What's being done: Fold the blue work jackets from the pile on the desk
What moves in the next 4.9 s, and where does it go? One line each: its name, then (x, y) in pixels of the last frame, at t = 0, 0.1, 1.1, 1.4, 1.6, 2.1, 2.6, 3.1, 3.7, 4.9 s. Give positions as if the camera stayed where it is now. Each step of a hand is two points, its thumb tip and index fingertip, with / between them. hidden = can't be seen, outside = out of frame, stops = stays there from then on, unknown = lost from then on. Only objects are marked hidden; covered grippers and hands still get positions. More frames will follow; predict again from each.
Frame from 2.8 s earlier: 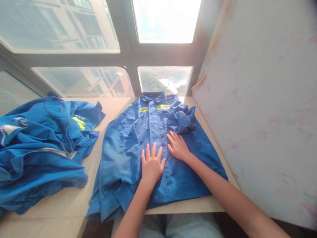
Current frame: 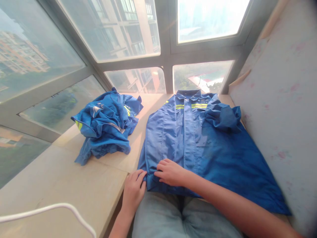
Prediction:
blue work jacket with yellow stripes: (191, 142) (191, 143) (191, 145) (188, 145) (188, 145) (189, 145) (189, 145) (189, 145) (188, 146) (182, 137)
left hand: (142, 180)/(147, 173) (141, 179)/(148, 172) (136, 185)/(142, 179) (137, 184)/(142, 181) (144, 177)/(144, 180) (138, 175)/(137, 172) (149, 182)/(147, 190) (147, 171)/(146, 163) (146, 178)/(157, 163) (180, 136)/(181, 129)
right hand: (161, 182)/(157, 178) (158, 173)/(157, 173) (150, 159)/(149, 159) (177, 143)/(173, 142) (193, 140)/(188, 138) (196, 141)/(190, 139) (196, 141)/(190, 139) (196, 141)/(190, 140) (196, 141)/(190, 140) (189, 132)/(185, 130)

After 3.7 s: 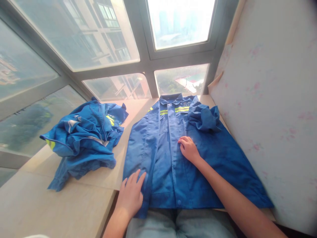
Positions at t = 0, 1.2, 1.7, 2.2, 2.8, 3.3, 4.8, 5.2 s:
blue work jacket with yellow stripes: (176, 151) (169, 142) (169, 141) (167, 142) stops
left hand: (134, 193)/(145, 174) (167, 142)/(167, 134) (160, 144)/(160, 137) (160, 144)/(160, 136) (159, 143)/(160, 136) (159, 143)/(159, 136) (174, 148)/(175, 141) (199, 170)/(204, 167)
right hand: (183, 144)/(177, 144) (176, 136)/(172, 134) (191, 117)/(194, 111) (199, 130)/(192, 123) (200, 141)/(199, 132) (215, 162)/(208, 161) (227, 170)/(228, 160) (230, 172)/(233, 160)

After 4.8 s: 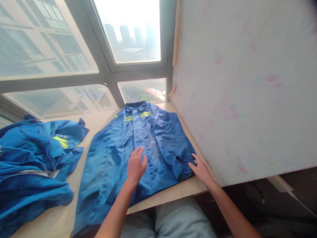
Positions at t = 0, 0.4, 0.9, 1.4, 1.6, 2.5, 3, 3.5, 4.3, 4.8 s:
blue work jacket with yellow stripes: (139, 153) (139, 153) (139, 152) (139, 151) (138, 151) (138, 155) (139, 157) (140, 160) stops
left hand: (145, 156)/(146, 149) (169, 169)/(173, 166) (173, 166)/(176, 162) (178, 177)/(182, 168) (185, 186)/(186, 172) (187, 181)/(190, 180) (191, 194)/(190, 176) (188, 183)/(189, 177) (184, 185)/(180, 183) (186, 181)/(184, 181)
right hand: (190, 162)/(190, 153) (192, 163)/(193, 153) (194, 163)/(194, 155) (191, 161)/(185, 153) (187, 163)/(181, 155) (196, 160)/(191, 154) (185, 157)/(182, 149) (193, 168)/(192, 166) (174, 116)/(175, 115) (173, 114)/(173, 119)

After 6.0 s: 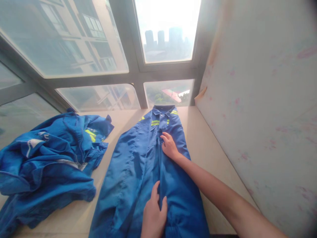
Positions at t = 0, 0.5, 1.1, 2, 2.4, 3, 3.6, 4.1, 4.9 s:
blue work jacket with yellow stripes: (153, 169) (153, 164) (155, 159) (165, 167) (167, 168) (167, 168) (174, 166) (173, 165) (179, 161)
left hand: (162, 197)/(158, 183) (166, 197)/(174, 178) (174, 198)/(177, 180) (193, 194)/(190, 175) (166, 206)/(167, 190) (128, 224)/(121, 226) (156, 217)/(157, 198) (164, 227)/(173, 205) (188, 224)/(190, 219)
right hand: (165, 143)/(160, 137) (167, 137)/(167, 130) (165, 126)/(169, 120) (173, 144)/(171, 138) (173, 142)/(170, 137) (174, 142)/(171, 137) (167, 140)/(166, 137) (141, 135)/(139, 129) (163, 125)/(162, 124)

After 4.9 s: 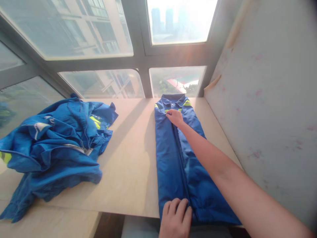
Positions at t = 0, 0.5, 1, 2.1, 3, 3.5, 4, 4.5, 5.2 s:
blue work jacket with yellow stripes: (183, 153) (185, 152) (184, 153) (182, 168) (185, 176) (191, 181) (181, 163) (182, 162) (181, 159)
left hand: (190, 213)/(192, 208) (188, 202)/(190, 183) (187, 200)/(190, 178) (164, 232)/(178, 211) (187, 193)/(193, 180) unknown
right hand: (168, 116)/(167, 114) (167, 126)/(166, 120) (170, 130)/(171, 122) (190, 236)/(179, 225) outside (187, 170)/(186, 170) unknown

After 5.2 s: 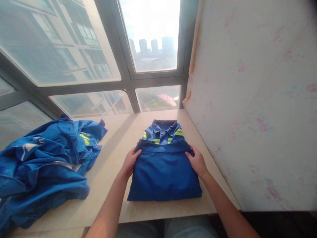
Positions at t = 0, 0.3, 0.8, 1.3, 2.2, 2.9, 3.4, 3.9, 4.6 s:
blue work jacket with yellow stripes: (164, 163) (165, 160) (164, 159) (164, 169) (161, 184) (161, 182) (161, 180) (158, 155) (154, 150)
left hand: (143, 149)/(144, 147) (145, 150)/(142, 143) (151, 148)/(150, 142) (147, 161)/(144, 153) (125, 186)/(139, 178) (131, 185)/(138, 172) (131, 179)/(139, 171) unknown
right hand: (186, 151)/(186, 144) (185, 153)/(183, 143) (172, 149)/(171, 141) (176, 158)/(173, 150) (188, 172)/(179, 168) (182, 167)/(177, 166) (180, 168)/(174, 161) (176, 145)/(175, 148) (178, 146)/(179, 152)

